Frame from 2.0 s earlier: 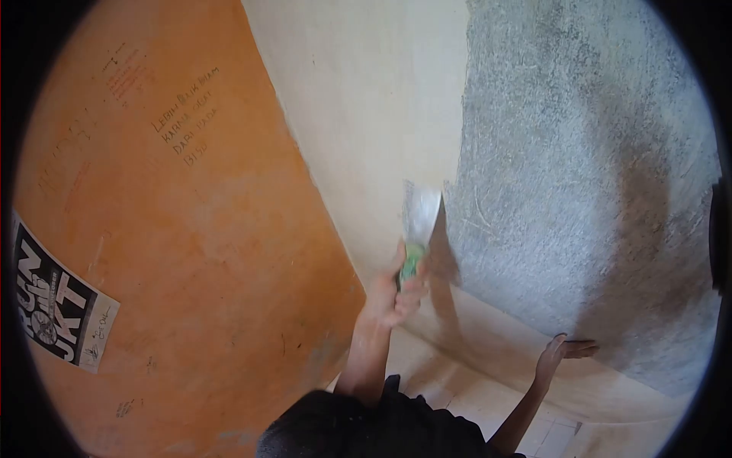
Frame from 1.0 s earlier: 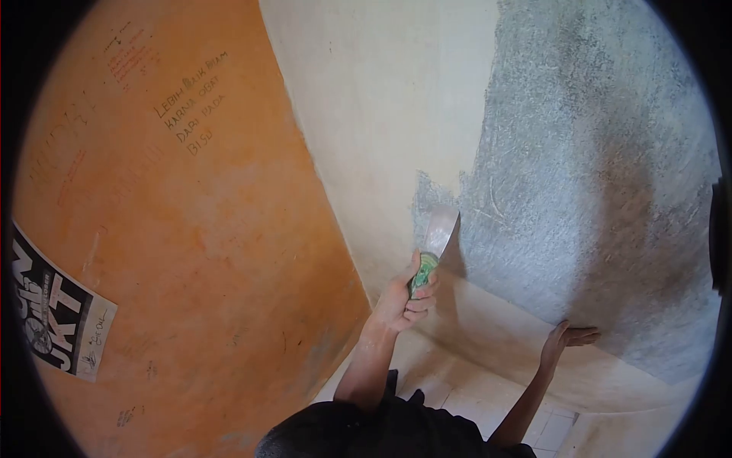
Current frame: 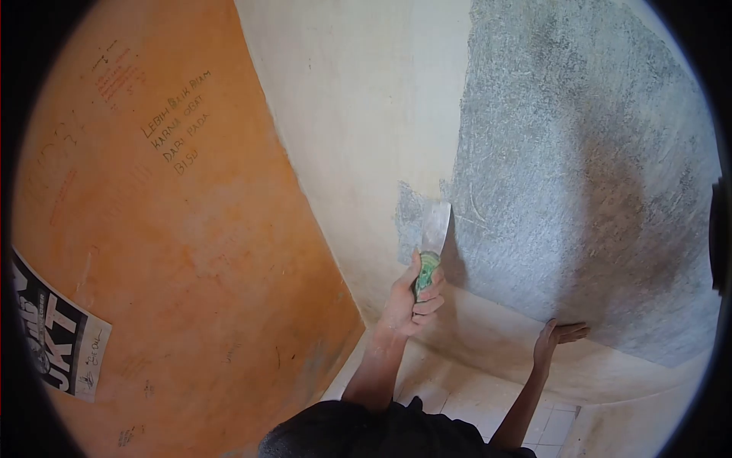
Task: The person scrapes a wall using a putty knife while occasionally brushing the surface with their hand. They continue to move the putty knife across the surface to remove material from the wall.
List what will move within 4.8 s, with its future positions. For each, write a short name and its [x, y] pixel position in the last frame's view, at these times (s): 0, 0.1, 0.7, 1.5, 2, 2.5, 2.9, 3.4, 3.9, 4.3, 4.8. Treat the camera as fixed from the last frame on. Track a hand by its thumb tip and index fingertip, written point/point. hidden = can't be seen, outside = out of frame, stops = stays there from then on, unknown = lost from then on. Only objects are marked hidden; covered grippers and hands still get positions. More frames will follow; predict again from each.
putty knife with green handle: [431, 250] [431, 228] [435, 260] [441, 261] [426, 249] [423, 234] [411, 237] [399, 211] [401, 244] [401, 240] [400, 237]
left hand: [410, 249]/[434, 275] [409, 231]/[435, 256] [412, 260]/[435, 284] [417, 257]/[438, 279] [407, 258]/[429, 279] [401, 235]/[425, 259] [390, 239]/[408, 266] [377, 222]/[393, 248] [384, 243]/[397, 269] [380, 242]/[393, 268] [379, 238]/[395, 265]
right hand: [550, 324]/[562, 316] [549, 326]/[560, 317] [551, 323]/[554, 322] [549, 322]/[552, 322] [548, 321]/[561, 318] [553, 320]/[577, 320] [527, 313]/[557, 313] [493, 280]/[532, 281] [490, 280]/[534, 286] unknown

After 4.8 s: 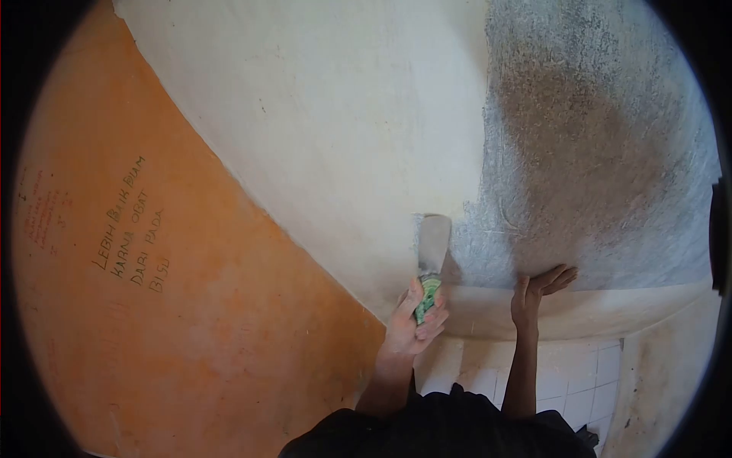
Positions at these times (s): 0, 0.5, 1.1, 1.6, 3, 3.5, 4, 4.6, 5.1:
putty knife with green handle: [430, 270] [430, 268] [428, 272] [430, 274] [434, 270] [459, 249] [452, 278] stops
left hand: [408, 278]/[434, 302] [406, 276]/[432, 302] [404, 277]/[432, 303] [405, 278]/[431, 306] [408, 274]/[435, 301] [425, 260]/[454, 291] [431, 281]/[458, 306] [429, 282]/[454, 309] [429, 281]/[457, 302]

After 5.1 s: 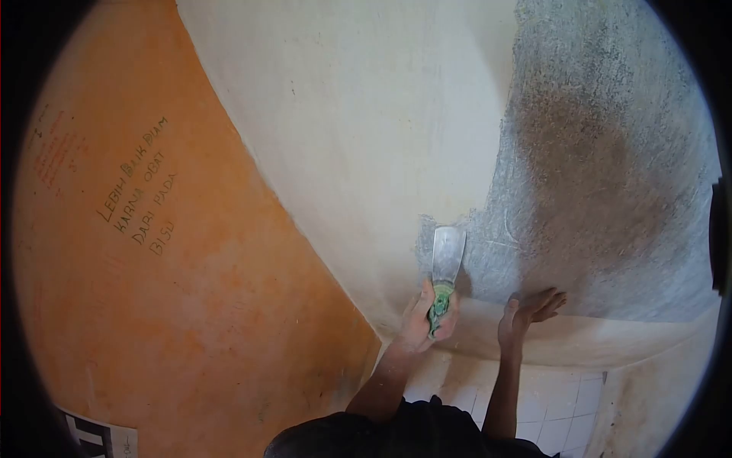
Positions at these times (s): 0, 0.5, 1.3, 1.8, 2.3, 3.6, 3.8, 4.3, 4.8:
putty knife with green handle: [444, 279] [448, 285] [449, 282] [444, 281] [452, 253] [435, 264] [427, 278] [423, 272] [430, 273]
left hand: [424, 284]/[449, 308] [409, 287]/[426, 282] [343, 269]/[325, 245] [343, 272]/[324, 247] [332, 287]/[318, 265] [354, 283]/[340, 260] [353, 280]/[340, 259] [350, 283]/[340, 261] [348, 284]/[340, 261]
right hand: [512, 299]/[553, 293] [440, 307]/[437, 294] [442, 295]/[435, 308] [433, 292]/[424, 307] [435, 274]/[424, 291] [426, 282]/[416, 297] [425, 284]/[414, 300] [414, 285]/[403, 304] [418, 288]/[410, 305]

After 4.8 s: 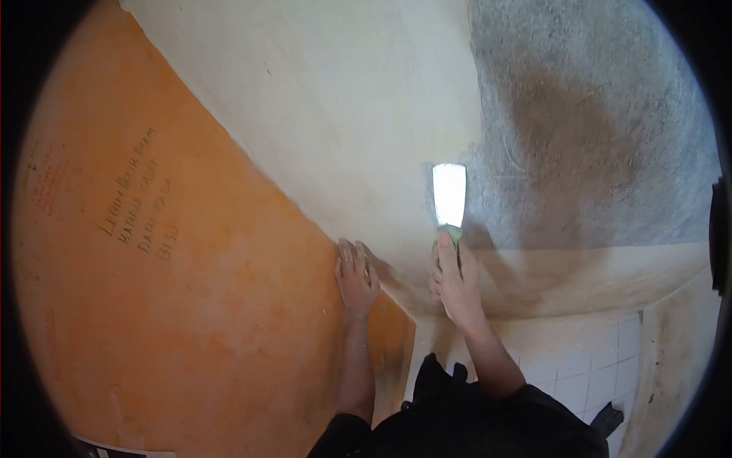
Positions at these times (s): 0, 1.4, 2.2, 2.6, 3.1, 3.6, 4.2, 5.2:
putty knife with green handle: [448, 224] [453, 231] [437, 225] [439, 227] [437, 225] [461, 190] [450, 206] [467, 227]
left hand: [370, 264]/[357, 241] [370, 265]/[354, 241] [365, 233]/[326, 219] [362, 234]/[327, 220] [360, 237]/[327, 221] [362, 240]/[329, 223] stops
right hand: [440, 242]/[436, 263] [444, 242]/[439, 262] [437, 231]/[429, 256] [438, 234]/[430, 260] [438, 231]/[427, 257] [455, 209]/[441, 240] [448, 221]/[439, 251] [463, 235]/[454, 264]

